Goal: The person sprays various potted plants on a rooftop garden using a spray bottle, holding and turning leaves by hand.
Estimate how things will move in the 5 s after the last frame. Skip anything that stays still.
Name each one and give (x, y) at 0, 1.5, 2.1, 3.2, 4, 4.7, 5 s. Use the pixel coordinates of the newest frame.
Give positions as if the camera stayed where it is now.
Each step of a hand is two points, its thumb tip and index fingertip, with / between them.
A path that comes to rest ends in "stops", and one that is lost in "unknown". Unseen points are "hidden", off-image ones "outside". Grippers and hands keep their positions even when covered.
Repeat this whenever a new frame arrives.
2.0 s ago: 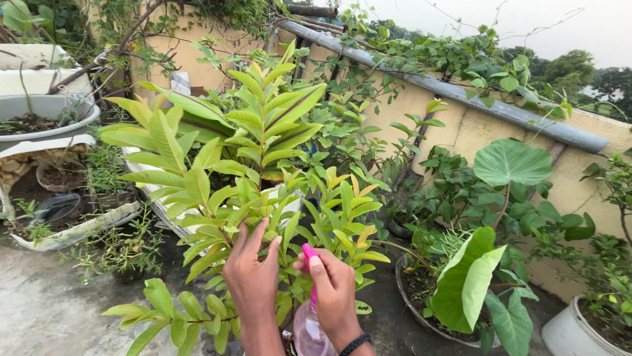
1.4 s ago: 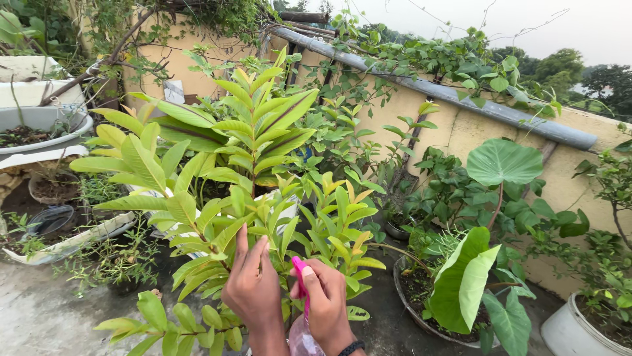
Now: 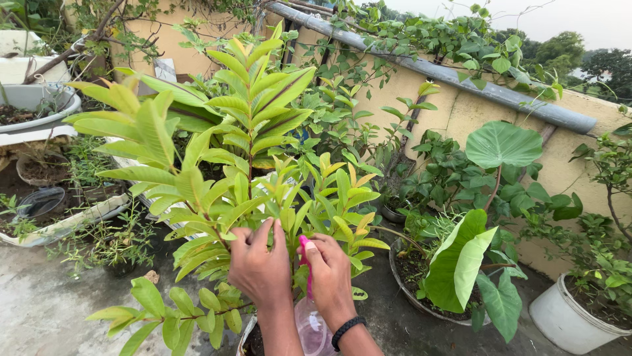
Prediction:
clear spray bottle with pink trigger: (311, 309) (301, 320) (298, 309) (286, 306) (296, 308) (299, 310) (297, 312)
leafy guava branch: (193, 190) (295, 222) (274, 172) (227, 162) (220, 167) (221, 169) (210, 171)
left hand: (278, 224)/(268, 220) (280, 264)/(281, 225) (290, 234)/(280, 220) (255, 222)/(229, 213) (249, 227)/(222, 215) (254, 241)/(249, 237) (251, 242)/(248, 238)
right hand: (312, 244)/(304, 252) (294, 269)/(298, 260) (302, 244)/(303, 232) (288, 257)/(278, 267) (296, 252)/(284, 258) (296, 256)/(287, 272) (294, 255)/(287, 274)

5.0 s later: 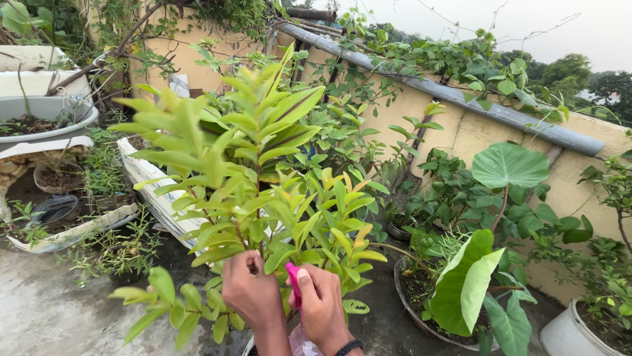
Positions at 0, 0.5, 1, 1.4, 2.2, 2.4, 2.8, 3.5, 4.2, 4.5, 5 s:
clear spray bottle with pink trigger: (300, 328) (305, 331) (310, 345) (309, 342) (296, 324) (297, 325) (296, 321) (304, 318) (321, 316) (322, 315) (472, 319)
leafy guava branch: (219, 183) (237, 185) (250, 189) (248, 190) (230, 179) (227, 177) (226, 179) (227, 177) (246, 180) (261, 176) (234, 190)
left hand: (256, 255)/(253, 251) (259, 254)/(251, 261) (269, 259)/(260, 263) (265, 258)/(256, 262) (254, 237)/(243, 232) (249, 236)/(235, 231) (249, 232)/(238, 235) (253, 230)/(247, 226) (265, 247)/(252, 228) (263, 229)/(260, 229) (414, 256)/(406, 241)
right hand: (299, 270)/(291, 288) (301, 272)/(293, 293) (294, 281)/(293, 300) (293, 280)/(290, 290) (293, 276)/(283, 272) (294, 275)/(283, 278) (303, 273)/(287, 272) (312, 265)/(297, 268) (338, 251)/(322, 263) (341, 247)/(321, 256) (503, 259)/(475, 259)

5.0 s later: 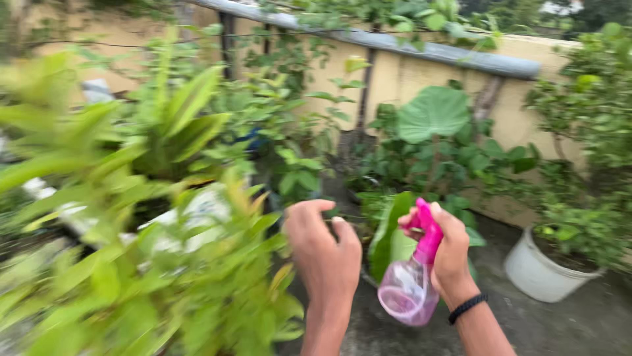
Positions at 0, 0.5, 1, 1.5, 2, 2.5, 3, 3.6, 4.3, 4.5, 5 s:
clear spray bottle with pink trigger: (415, 273) (448, 277) (458, 279) (451, 275) (449, 276) (467, 282) (466, 272) (471, 270) (484, 267) (492, 264) (491, 265)
large curled green taro leaf: (393, 237) (405, 263) (411, 221) (431, 206) (415, 210) (428, 190) (434, 188) (436, 192) (472, 203) (457, 201) (463, 203)
left hand: (338, 224)/(326, 209) (398, 231)/(357, 212) (408, 197)/(403, 198) (438, 194)/(407, 188) (425, 188)/(426, 205) (451, 213)/(445, 196) (442, 204)/(436, 195) (453, 203)/(424, 211) (461, 205)/(429, 194) (458, 210)/(413, 191) (465, 214)/(426, 205)
right hand: (439, 205)/(414, 210) (462, 226)/(441, 225) (457, 233)/(442, 241) (454, 237)/(436, 246) (484, 227)/(437, 241) (457, 240)/(455, 248) (462, 233)/(455, 244) (467, 232)/(463, 245) (488, 230)/(478, 237) (494, 228)/(484, 236) (483, 237)/(482, 236)

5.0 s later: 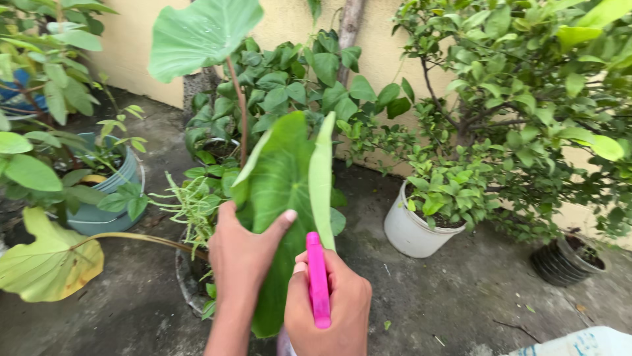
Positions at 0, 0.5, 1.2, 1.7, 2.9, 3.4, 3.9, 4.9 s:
clear spray bottle with pink trigger: (308, 316) (317, 313) (300, 319) (274, 310) (264, 326) (259, 327) (281, 319) (291, 310)
large curled green taro leaf: (286, 203) (288, 203) (227, 183) (154, 206) (255, 167) (251, 164) (275, 173) (271, 180)
left hand: (292, 218)/(240, 209) (299, 226)/(272, 196) (251, 222)/(184, 189) (212, 235)/(166, 196) (211, 206)/(210, 195) (211, 204)/(206, 187) (240, 207)/(216, 180) (256, 207)/(222, 207)
right hand: (302, 266)/(302, 263) (313, 263)/(318, 267) (306, 253)/(313, 243) (285, 242)/(300, 230) (249, 264)/(249, 272) (252, 270)/(260, 275) (280, 259)/(277, 261) (283, 255)/(288, 252)

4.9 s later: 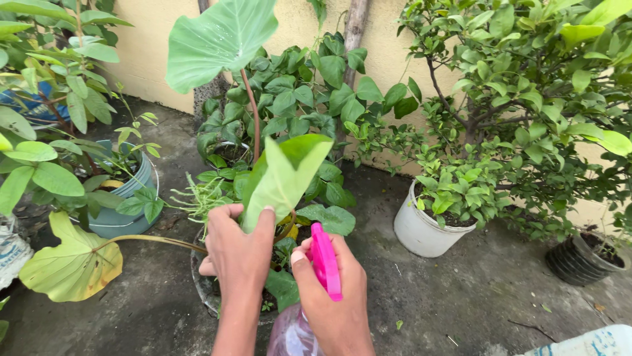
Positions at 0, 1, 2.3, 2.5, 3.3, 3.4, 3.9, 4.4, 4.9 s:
clear spray bottle with pink trigger: (306, 307) (295, 314) (301, 309) (296, 308) (295, 303) (293, 304) (287, 307) (285, 310) (295, 302)
large curled green taro leaf: (283, 180) (238, 184) (265, 173) (262, 165) (271, 161) (269, 165) (275, 168) (305, 187) (276, 171)
left hand: (269, 206)/(236, 207) (254, 203)/(233, 195) (280, 205)/(271, 186) (287, 211)/(273, 183) (254, 213)/(251, 197) (251, 211)/(251, 199) (260, 228)/(223, 191) (250, 202)/(243, 193) (244, 218)/(225, 187)
right hand: (297, 253)/(302, 250) (290, 257)/(294, 243) (290, 258)/(303, 237) (266, 282)/(309, 226) (268, 269)/(292, 242) (261, 273)/(286, 258) (252, 276)/(275, 268) (254, 285)/(269, 259) (273, 271)/(294, 250)

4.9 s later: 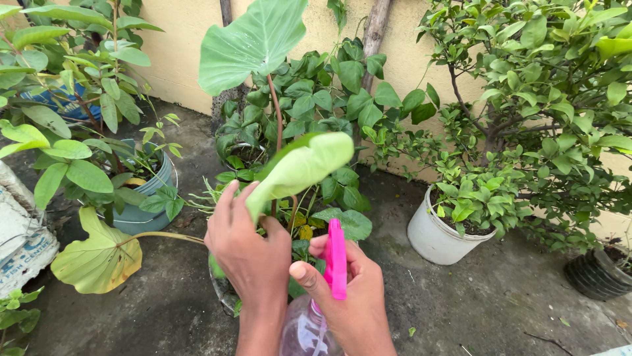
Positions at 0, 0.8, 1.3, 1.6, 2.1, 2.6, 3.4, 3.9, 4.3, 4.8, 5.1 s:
clear spray bottle with pink trigger: (316, 302) (333, 304) (335, 307) (335, 307) (330, 311) (332, 306) (331, 303) (326, 306) (322, 307) (335, 304) (334, 302)
large curled green taro leaf: (299, 170) (275, 184) (309, 189) (320, 191) (316, 186) (348, 190) (342, 211) (342, 204) (326, 197) (304, 190) (296, 180)
left hand: (266, 216)/(249, 185) (321, 223)/(307, 191) (329, 231)/(328, 202) (328, 240)/(302, 185) (334, 244)/(302, 175) (329, 233)/(318, 183) (311, 208)/(297, 202) (310, 207)/(286, 178) (315, 225)/(269, 175) (301, 218)/(271, 199) (303, 208)/(285, 193)
right hand: (296, 270)/(314, 250) (319, 262)/(327, 251) (330, 261)/(327, 247) (319, 264)/(322, 255) (310, 267)/(317, 259) (292, 284)/(313, 245) (312, 251)/(323, 240) (300, 252)/(317, 261) (306, 252)/(317, 259) (326, 246)/(330, 250) (338, 240)/(333, 235)

